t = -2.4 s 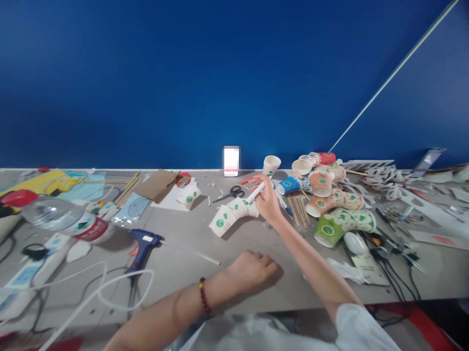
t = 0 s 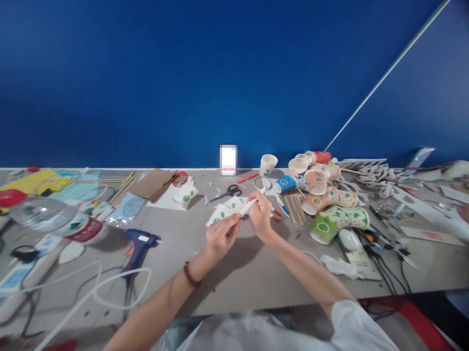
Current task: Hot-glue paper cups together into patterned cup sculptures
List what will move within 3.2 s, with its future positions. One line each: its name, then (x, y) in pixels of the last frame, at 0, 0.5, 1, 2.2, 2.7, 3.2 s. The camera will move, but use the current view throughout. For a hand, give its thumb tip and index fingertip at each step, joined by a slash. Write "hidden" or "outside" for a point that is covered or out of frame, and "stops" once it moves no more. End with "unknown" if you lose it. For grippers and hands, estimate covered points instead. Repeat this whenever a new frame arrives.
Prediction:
white marker with green cap: (245, 210) (245, 211) (234, 217) (243, 211) (244, 211) (214, 173)
small cut paper cup piece with green print: (185, 196) (185, 196) (185, 196) (187, 191) (202, 196) (202, 196)
left hand: (238, 222)/(242, 217) (237, 223)/(242, 217) (232, 219)/(233, 212) (190, 197)/(181, 187) (185, 201)/(185, 198) (193, 208)/(193, 203)
right hand: (254, 207)/(248, 205) (252, 207)/(247, 206) (244, 213)/(237, 213) (240, 204)/(243, 202) (236, 201)/(244, 202) (199, 179)/(198, 179)

